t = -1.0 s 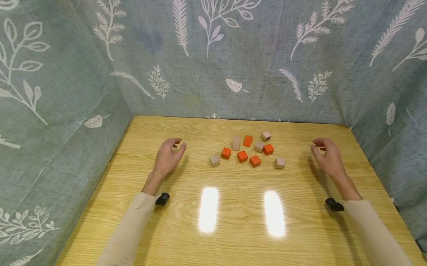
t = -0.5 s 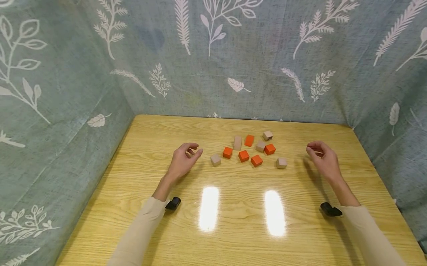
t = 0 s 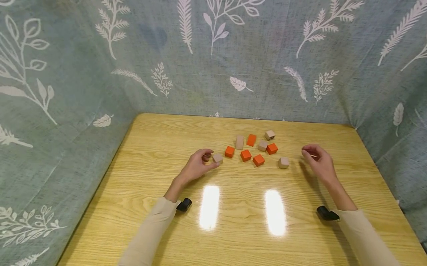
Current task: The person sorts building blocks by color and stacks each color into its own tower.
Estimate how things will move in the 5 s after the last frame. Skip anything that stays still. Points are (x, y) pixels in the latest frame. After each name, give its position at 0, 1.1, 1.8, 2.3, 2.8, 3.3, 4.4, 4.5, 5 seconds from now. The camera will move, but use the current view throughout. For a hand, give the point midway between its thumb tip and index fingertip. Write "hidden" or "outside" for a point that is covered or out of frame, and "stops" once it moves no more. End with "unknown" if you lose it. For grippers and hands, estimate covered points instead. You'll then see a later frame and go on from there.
natural wood cube: (218, 158) (212, 163) (200, 172) (196, 172) stops
natural wood cube: (284, 163) (284, 163) (282, 162) (283, 162) (280, 161) (274, 165) (239, 172) (236, 172) (222, 169)
left hand: (211, 159) (207, 164) (194, 173) (190, 173) stops
right hand: (299, 150) (289, 154) (284, 159) (279, 162) (276, 161) (270, 167) (234, 174) (231, 174) (217, 170)

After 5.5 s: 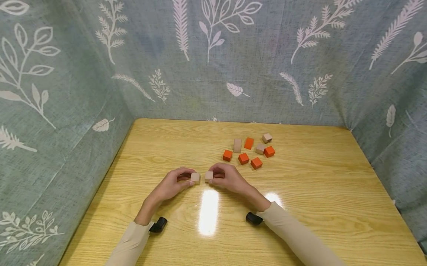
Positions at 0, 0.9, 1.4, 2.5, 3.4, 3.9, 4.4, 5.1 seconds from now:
natural wood cube: (260, 149) (260, 149) (260, 149) (260, 149) (257, 145) (246, 148) (227, 155) (202, 169)
right hand: (204, 178) (200, 177) (219, 159) (255, 144) (251, 146) (241, 149) (222, 157) (195, 171)

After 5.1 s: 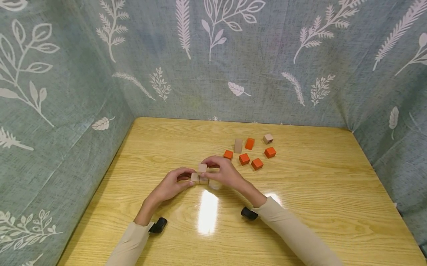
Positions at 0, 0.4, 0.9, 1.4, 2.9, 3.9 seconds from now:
natural wood cube: (203, 169) (197, 173) stops
right hand: (196, 171) (191, 175) (189, 177) (189, 177) (246, 141) (263, 134)

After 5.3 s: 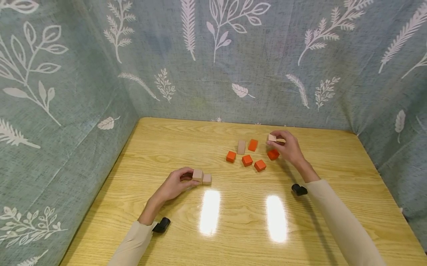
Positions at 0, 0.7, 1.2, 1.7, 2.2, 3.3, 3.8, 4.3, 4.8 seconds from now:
natural wood cube: (272, 138) (257, 147) (241, 156) (227, 164) (214, 170) (207, 174) stops
right hand: (265, 139) (251, 147) (235, 157) (219, 166) (206, 173) (199, 178) (201, 172) (215, 150) (229, 138)

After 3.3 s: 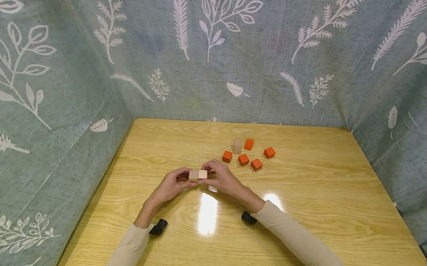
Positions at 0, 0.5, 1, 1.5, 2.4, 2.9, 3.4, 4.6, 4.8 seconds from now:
right hand: (195, 178) (197, 172) (211, 150) (224, 137) (229, 141) (230, 142) (228, 146) (227, 143) (224, 145)

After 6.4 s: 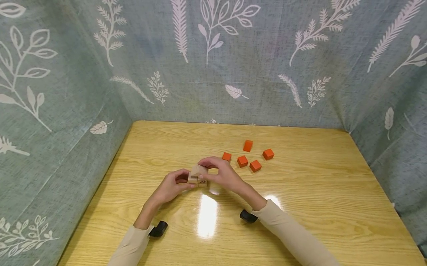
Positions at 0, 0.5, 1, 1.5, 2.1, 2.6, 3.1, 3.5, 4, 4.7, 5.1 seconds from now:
red cube: (256, 166) (256, 166) (256, 166) (256, 166) (256, 166) (256, 166) (256, 166) (256, 166) (256, 166) (258, 170) (258, 178)
left hand: (189, 182) (189, 182) (189, 182) (189, 182) (190, 174) (195, 169) (208, 171) (224, 176) (235, 185) (233, 183) (232, 183)
right hand: (193, 172) (191, 175) (192, 177) (193, 177) (206, 172) (224, 168) (241, 163) (252, 162) (256, 161) (252, 172) (252, 179)

